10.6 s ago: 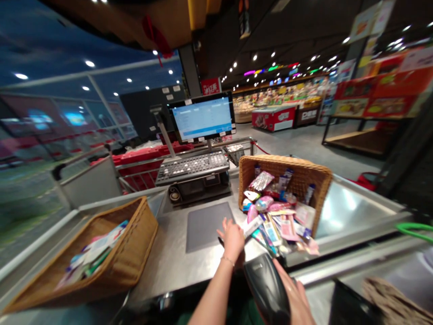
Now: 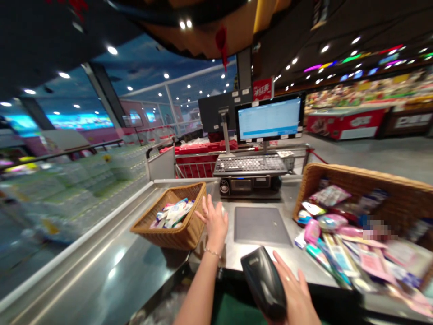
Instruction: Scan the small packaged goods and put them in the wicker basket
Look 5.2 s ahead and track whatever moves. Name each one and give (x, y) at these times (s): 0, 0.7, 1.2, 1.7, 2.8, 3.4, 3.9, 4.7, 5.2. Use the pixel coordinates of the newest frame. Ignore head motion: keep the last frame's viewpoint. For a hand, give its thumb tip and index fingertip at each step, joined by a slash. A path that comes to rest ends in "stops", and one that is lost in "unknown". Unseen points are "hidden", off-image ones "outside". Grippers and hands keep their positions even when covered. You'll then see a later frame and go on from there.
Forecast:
black handheld barcode scanner: (263, 280) (277, 283) (285, 286) (299, 292) (326, 303) (330, 305) (324, 304) (323, 303) (317, 301)
small pink package: (312, 231) (312, 231) (312, 231) (312, 231) (312, 231) (309, 230) (301, 236) (300, 235) (287, 226)
left hand: (224, 213)/(222, 204) (243, 215)/(241, 205) (257, 220)/(256, 210) (276, 227)/(274, 216) (305, 228)/(301, 225) (302, 234)/(300, 227) (301, 241)/(288, 238) (290, 238)/(293, 238) (278, 230)/(282, 228)
right hand: (270, 300)/(260, 265) (288, 306)/(276, 268) (301, 316)/(284, 266) (317, 319)/(298, 274) outside/(326, 280) outside/(329, 284) outside/(326, 284) outside/(320, 284) (330, 321)/(316, 278)

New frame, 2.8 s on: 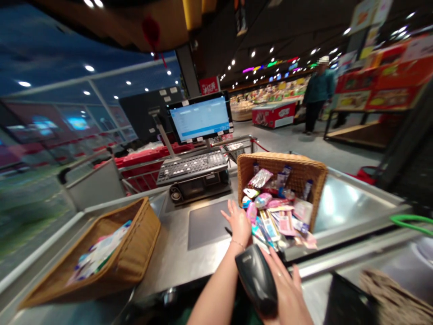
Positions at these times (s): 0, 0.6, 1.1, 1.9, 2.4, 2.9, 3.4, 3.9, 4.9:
black handheld barcode scanner: (256, 278) (260, 278) (256, 279) (255, 280) (250, 281) (246, 283) (239, 287) (227, 291) (204, 300)
small pink package: (252, 212) (249, 214) (244, 221) (243, 221) (231, 218) (220, 219) (210, 222) (201, 223) (177, 231)
left hand: (245, 214)/(244, 212) (245, 220)/(244, 214) (245, 226)/(237, 226) (237, 227)/(239, 226) (225, 224)/(227, 221) (213, 227)/(216, 222) (204, 230)/(207, 225) (195, 232)/(198, 227) (169, 241)/(173, 233)
right hand: (270, 295)/(256, 257) (271, 295)/(259, 260) (270, 299)/(257, 260) (265, 296)/(253, 263) (259, 293)/(249, 259) (256, 299)/(245, 265) (246, 305)/(235, 274) (234, 297)/(225, 275) (208, 305)/(200, 283)

